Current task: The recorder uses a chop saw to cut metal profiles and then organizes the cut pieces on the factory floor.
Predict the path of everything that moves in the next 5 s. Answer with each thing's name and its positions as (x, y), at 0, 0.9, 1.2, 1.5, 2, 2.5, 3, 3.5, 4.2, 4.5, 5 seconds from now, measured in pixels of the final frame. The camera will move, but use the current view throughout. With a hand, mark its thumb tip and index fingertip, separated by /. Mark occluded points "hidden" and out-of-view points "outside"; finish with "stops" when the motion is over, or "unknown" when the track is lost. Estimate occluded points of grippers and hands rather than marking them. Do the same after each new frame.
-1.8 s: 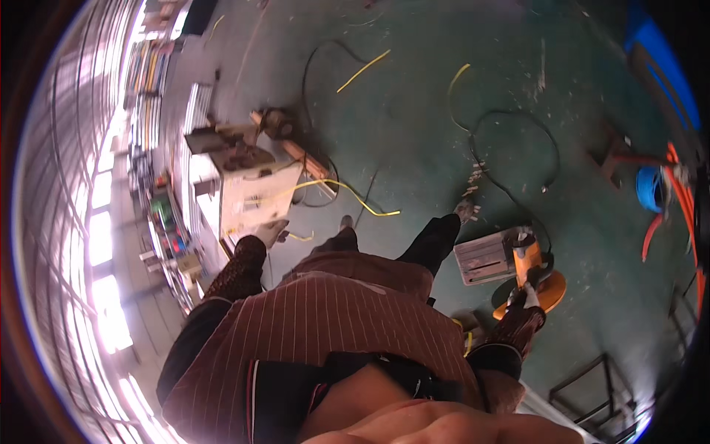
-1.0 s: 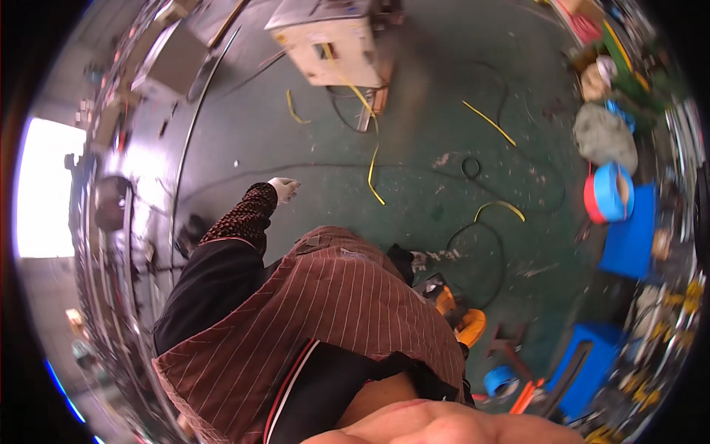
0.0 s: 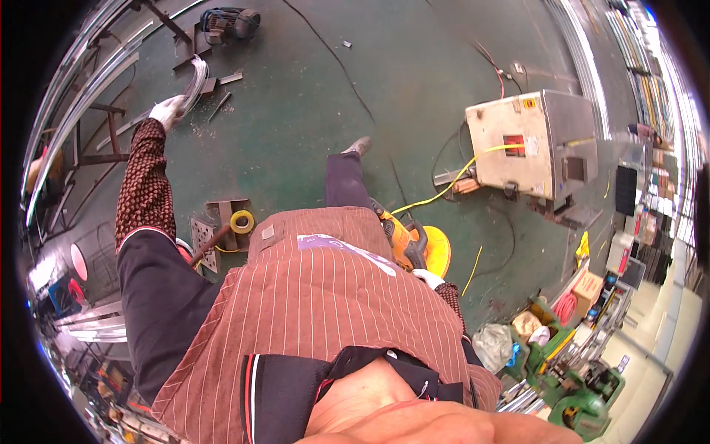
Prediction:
orange chop saw: (413, 244) (448, 122) (456, 89) (461, 51) (450, 5) outside outside outside outside outside outside
left hand: (179, 96)/(181, 97) (187, 79)/(186, 98) (208, 20)/(206, 32) outside outside outside outside outside outside outside outside
right hand: (415, 270)/(416, 273) (466, 125)/(469, 130) (473, 87)/(473, 91) (474, 44)/(475, 48) outside outside outside outside outside outside outside

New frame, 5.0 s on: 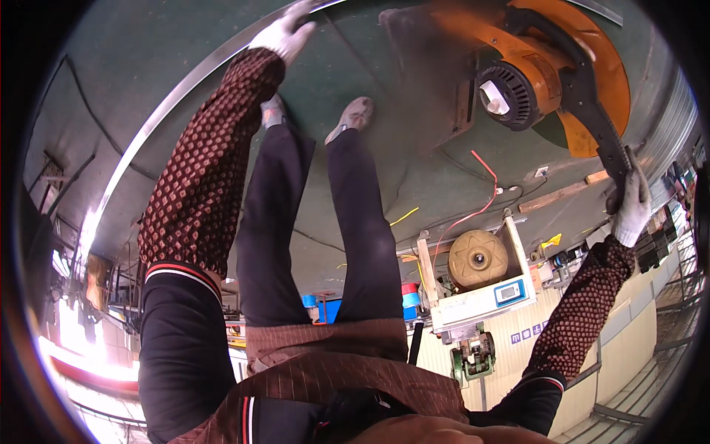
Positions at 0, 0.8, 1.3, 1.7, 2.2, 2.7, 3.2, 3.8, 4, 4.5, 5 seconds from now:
orange chop saw: (513, 67) (532, 95) (491, 62) (478, 61) (499, 83) (477, 57) (460, 33) (460, 33) (460, 33) (460, 33) (463, 24)
long silver metal profile: (200, 73) (200, 73) (200, 73) (197, 60) (209, 55) (232, 41) (264, 95) (306, 134) (317, 125) (266, 109) (227, 76)
black saw power cord: hidden (327, 66) (306, 82) (391, 124) stops
left hand: (315, 25)/(310, 7) outside (294, 67)/(294, 55) (237, 58)/(224, 28) (213, 46)/(212, 21) (219, 51)/(224, 25) (249, 95)/(253, 76) (304, 133)/(303, 125) (313, 120)/(312, 114) (318, 86)/(318, 79) unknown
right hand: (632, 171)/(630, 157) (673, 230)/(675, 216) (598, 243)/(617, 218) (589, 248)/(604, 221) (577, 298)/(599, 268) (546, 134)/(560, 124) (535, 157)/(535, 145) (476, 149)/(450, 140) (463, 144)/(441, 141) (496, 118)/(480, 117) (542, 53)/(525, 66)

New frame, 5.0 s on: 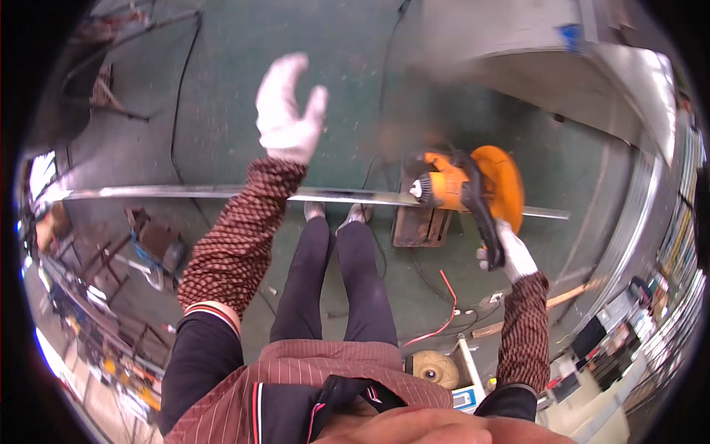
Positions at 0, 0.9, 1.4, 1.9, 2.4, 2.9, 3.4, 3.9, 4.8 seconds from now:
orange chop saw: (457, 194) (461, 201) (466, 153) (487, 165) (463, 152) stops
black saw power cord: (379, 250) (379, 250) (379, 250) (379, 250) (379, 250) (379, 250) (379, 250) (365, 235) (431, 300)
left hand: (320, 92)/(303, 63) (606, 109)/(638, 121) (603, 94)/(637, 111) unknown
right hand: (503, 222)/(490, 230) (473, 216)/(472, 223) (480, 149)/(480, 163) (540, 198)/(535, 189) (311, 401)/(302, 403) (275, 367)/(256, 355) (342, 324)/(335, 315) (343, 299)/(340, 293) (456, 332)/(451, 321)

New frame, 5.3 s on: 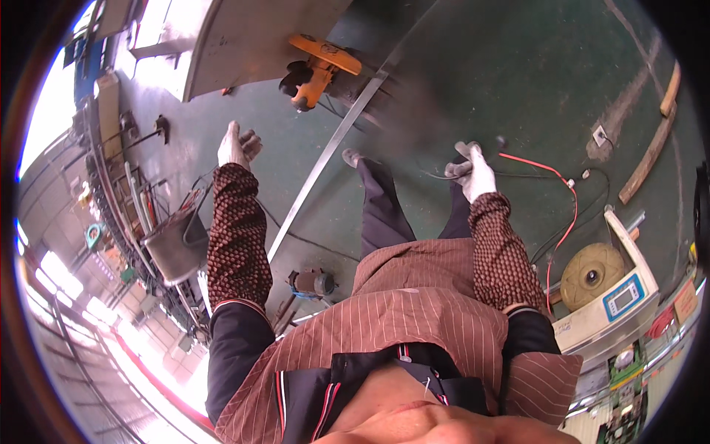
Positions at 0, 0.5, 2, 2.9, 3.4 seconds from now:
orange chop saw: (333, 78) (346, 81) (373, 32) (372, 21) (377, 14)
black saw power cord: (438, 175) (417, 157) (479, 86) (545, 188) (524, 136)
left hand: (237, 121)/(244, 125) (283, 76)/(286, 86) outside/(343, 3) (326, 9)/(320, 14) (293, 149)/(296, 161)
right hand: (477, 147)/(461, 148) (441, 134)/(439, 135) (459, 89)/(471, 79) (622, 236)/(608, 239) (617, 186)/(608, 187)

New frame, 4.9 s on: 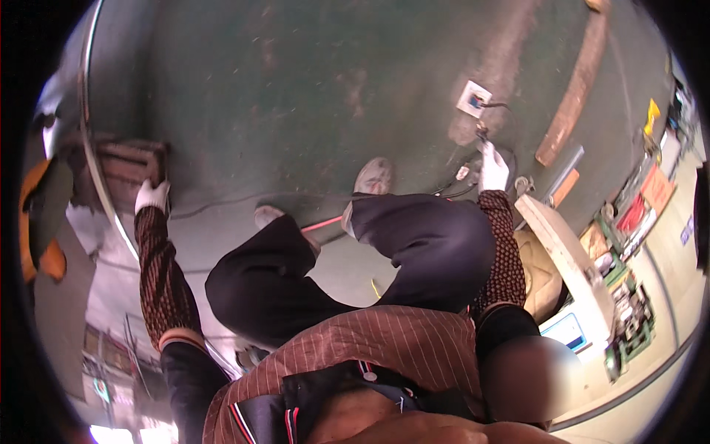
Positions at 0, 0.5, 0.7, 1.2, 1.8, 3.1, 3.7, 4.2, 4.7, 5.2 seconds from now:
orange chop saw: (83, 189) (104, 177) (92, 188) (89, 193) stops
black saw power cord: (300, 194) (309, 181) (310, 180) (420, 164) (402, 162) (265, 281) stops
left hand: (163, 181)/(152, 182) (185, 161)/(175, 164) (175, 165)/(166, 171) (176, 156)/(164, 163) (174, 164)/(164, 168) (216, 177)/(194, 160) (238, 197)/(235, 176) (306, 373)/(307, 365) (353, 389)/(354, 374) (315, 412)/(310, 399)
right hand: (488, 143)/(479, 145) (498, 131)/(503, 125) (493, 120)/(497, 115) (494, 108)/(497, 106) (494, 98)/(504, 106) (508, 100)/(519, 92) (554, 185)/(552, 178) (489, 381)/(487, 340) (532, 329)/(526, 315) (448, 263)/(452, 229)

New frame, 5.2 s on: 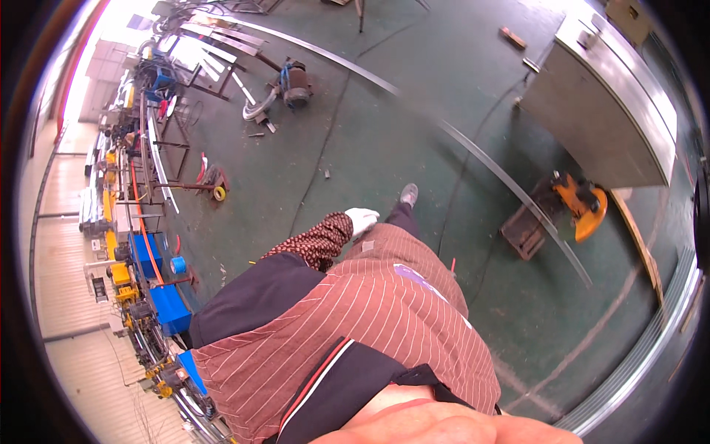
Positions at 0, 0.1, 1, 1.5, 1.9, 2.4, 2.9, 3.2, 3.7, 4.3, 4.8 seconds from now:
long silver metal profile: (394, 91) (394, 91) (394, 91) (417, 132) (422, 141) (476, 169) (423, 131) (424, 135) (464, 162) (464, 164) (407, 88)
left hand: (367, 220)/(369, 215) (361, 213)/(363, 209) (397, 132)/(396, 130) (427, 127)/(427, 121) (429, 125)/(426, 122) (497, 172)/(504, 173) (414, 111)/(407, 110) (420, 116)/(413, 114) (470, 159)/(460, 153) (472, 156)/(470, 154) (390, 123)/(385, 127)
right hand: (479, 336)/(473, 335) (487, 314)/(481, 316) (490, 220)/(480, 223) (475, 189)/(469, 189) (492, 197)/(485, 193) (495, 212)/(490, 208) (493, 205)/(488, 201) (490, 192)/(483, 190) (511, 199)/(500, 196) (504, 191)/(493, 191) (494, 218)/(489, 228)

